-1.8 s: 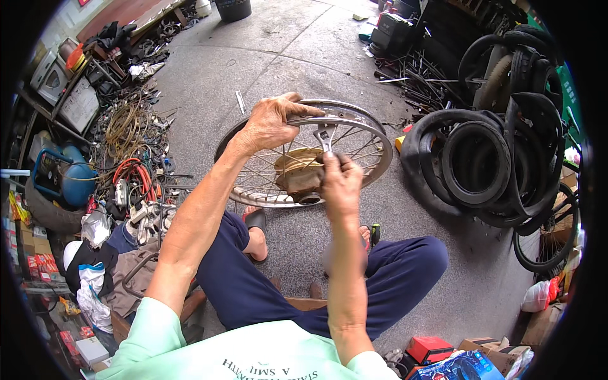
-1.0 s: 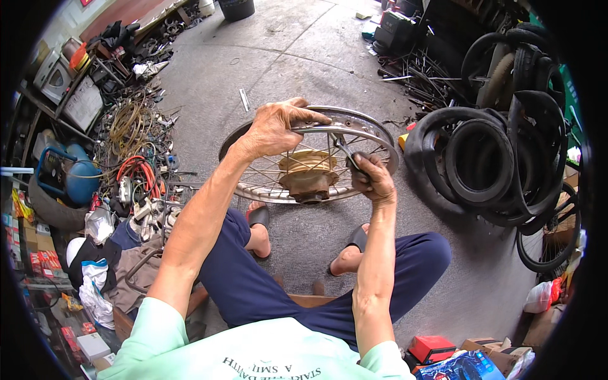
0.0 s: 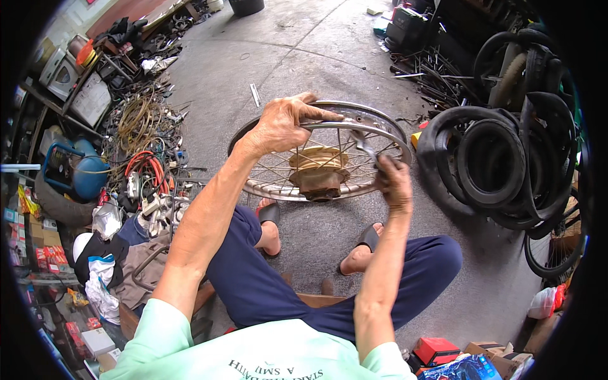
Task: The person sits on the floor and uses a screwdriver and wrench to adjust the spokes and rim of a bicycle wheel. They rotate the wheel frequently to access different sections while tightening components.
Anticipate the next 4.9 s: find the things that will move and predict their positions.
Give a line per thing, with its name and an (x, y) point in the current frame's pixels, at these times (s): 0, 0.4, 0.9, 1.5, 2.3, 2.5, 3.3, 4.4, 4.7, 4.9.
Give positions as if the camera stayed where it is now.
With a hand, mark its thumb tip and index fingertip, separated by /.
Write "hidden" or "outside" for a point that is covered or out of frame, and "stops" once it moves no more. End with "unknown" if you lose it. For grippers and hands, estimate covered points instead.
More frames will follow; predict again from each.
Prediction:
silver adjustable wrench: (375, 157) (363, 159) (329, 136) (323, 139) (329, 147) (353, 145) (340, 149) (365, 137) (365, 144) (365, 145)
left hand: (303, 130)/(337, 116) (303, 120)/(328, 104) (296, 112)/(315, 92) (298, 117)/(325, 100) (308, 129)/(336, 110) (296, 130)/(327, 109) (297, 124)/(328, 104) (294, 133)/(330, 111) (298, 134)/(330, 116) (299, 135)/(331, 118)
right hand: (380, 156)/(379, 165) (366, 169)/(359, 173) (328, 147)/(319, 156) (323, 150)/(315, 153) (323, 147)/(318, 159) (355, 146)/(349, 152) (341, 159)/(332, 162) (368, 134)/(370, 144) (370, 143)/(373, 153) (364, 143)/(365, 142)

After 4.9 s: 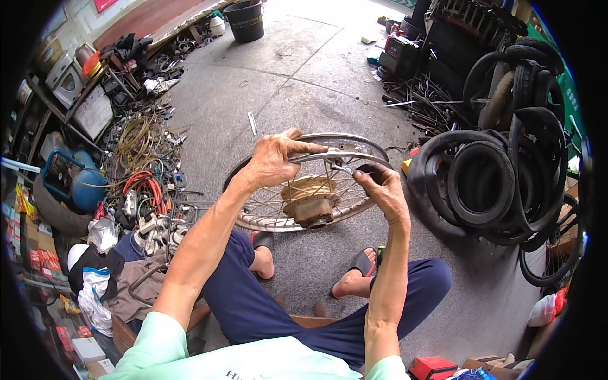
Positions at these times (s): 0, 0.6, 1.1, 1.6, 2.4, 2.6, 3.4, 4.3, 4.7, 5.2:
silver adjustable wrench: (355, 173) (353, 168) (361, 196) (313, 174) (357, 167) (358, 173) (348, 215) (324, 176) (365, 176) (377, 188)
left hand: (294, 164)/(324, 148) (289, 167)/(320, 148) (287, 154)/(312, 134) (286, 157)/(312, 137) (289, 162)/(320, 143) (291, 164)/(320, 147) (296, 176)/(327, 162) (295, 161)/(322, 143) (285, 162)/(316, 143) (291, 163)/(316, 142)
right hand: (354, 171)/(355, 170) (351, 174)/(354, 171) (363, 204)/(357, 207) (312, 185)/(307, 190) (365, 162)/(364, 171) (365, 172)/(364, 179) (347, 212)/(339, 220) (342, 158)/(328, 161) (366, 165)/(360, 173) (365, 184)/(364, 187)

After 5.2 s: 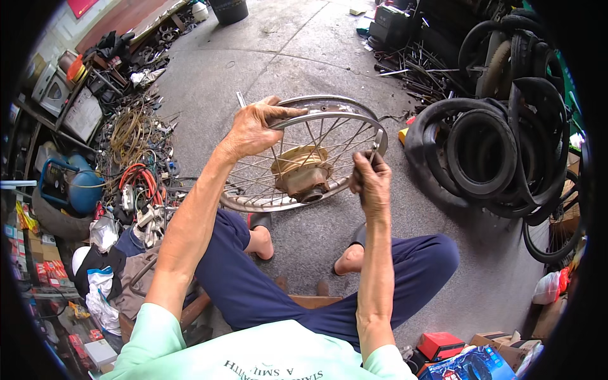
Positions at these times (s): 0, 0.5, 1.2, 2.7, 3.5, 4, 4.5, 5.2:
silver adjustable wrench: (371, 157) (326, 149) (314, 173) (343, 153) (311, 173) (308, 174) (312, 175) (308, 177)
left hand: (276, 136)/(301, 113) (283, 144)/(316, 125) (283, 130)/(313, 109) (285, 134)/(313, 117) (282, 130)/(310, 109) stops
right hand: (357, 153)/(357, 156) (312, 137)/(317, 126) (312, 160)/(309, 155) (336, 138)/(333, 145) (312, 164)/(309, 167) (305, 164)/(306, 166) (311, 166)/(308, 168) (303, 170)/(304, 167)

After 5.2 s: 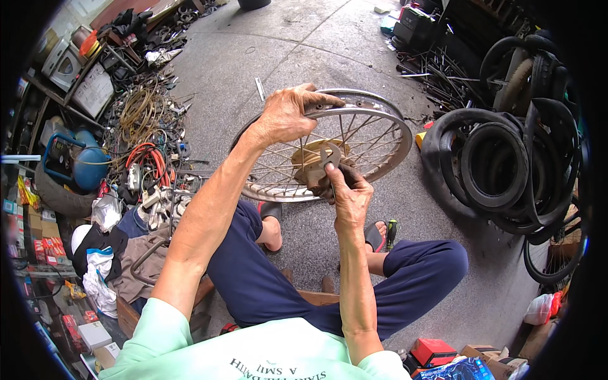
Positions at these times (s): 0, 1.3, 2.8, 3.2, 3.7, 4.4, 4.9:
silver adjustable wrench: (333, 173) (336, 176) (336, 158) (335, 157) (320, 148) (317, 139) (343, 147)
right hand: (329, 165)/(329, 161) (332, 167)/(330, 164) (336, 142)/(331, 142) (340, 138)/(332, 141) (332, 130)/(324, 127) (325, 128)/(323, 127) (342, 126)/(334, 135)

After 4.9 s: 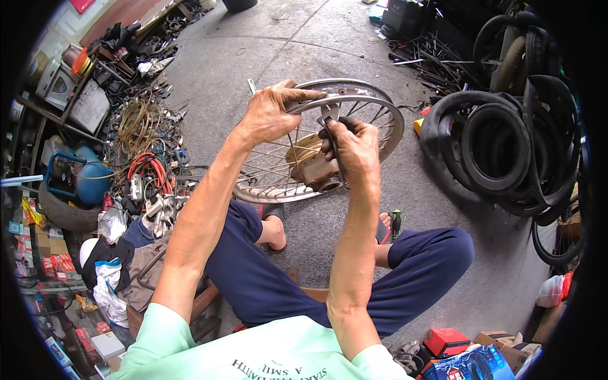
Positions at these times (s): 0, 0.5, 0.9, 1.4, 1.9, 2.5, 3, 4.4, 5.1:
silver adjustable wrench: (334, 140) (302, 149) (326, 154) (327, 158) (319, 154) (307, 131) (301, 129) (335, 141) (294, 127)
left hand: (292, 120)/(322, 97) (298, 125)/(322, 101) (293, 125)/(316, 88) (312, 125)/(327, 91) (313, 123)/(327, 87) (301, 116)/(308, 79) (291, 111)/(291, 79) (303, 109)/(300, 82) (289, 95)/(291, 72)
right hand: (331, 119)/(324, 128) (310, 128)/(302, 131) (332, 132)/(319, 145) (333, 138)/(322, 143) (328, 133)/(319, 136) (314, 112)/(313, 113) (305, 106)/(296, 112) (321, 120)/(319, 131) (294, 123)/(291, 121)

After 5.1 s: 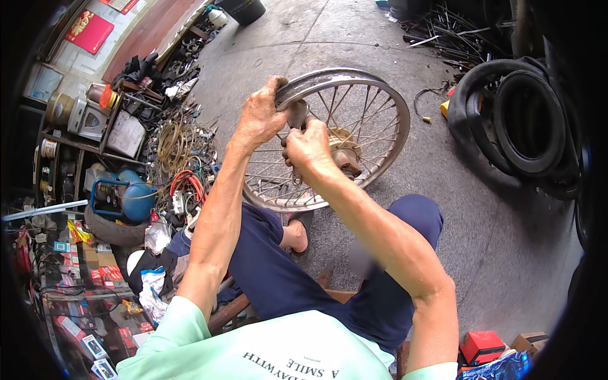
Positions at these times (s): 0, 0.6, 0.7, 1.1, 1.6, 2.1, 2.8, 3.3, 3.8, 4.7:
spoked metal wheel: (325, 142) (313, 151) (315, 153) (319, 153) (323, 150) (321, 151) (324, 146) (318, 151) stops
silver adjustable wrench: (296, 135) (328, 133) (338, 132) (386, 141) (355, 152) (336, 149) (312, 139) (304, 155) (310, 165) (313, 167)
left hand: (286, 105)/(283, 82) (286, 129)/(275, 100) (288, 132)/(278, 101) (288, 122)/(291, 93) (305, 120)/(298, 90) (308, 120)/(306, 88) (292, 118)/(302, 83) (304, 128)/(302, 95) (309, 113)/(294, 106) (312, 116)/(303, 112)
right hand: (295, 131)/(293, 130) (309, 130)/(313, 129) (318, 125)/(321, 123) (369, 128)/(373, 136) (346, 122)/(345, 141) (325, 133)/(326, 148) (310, 126)/(307, 141) (299, 129)/(297, 142) (303, 135)/(300, 153) (303, 145)/(303, 156)

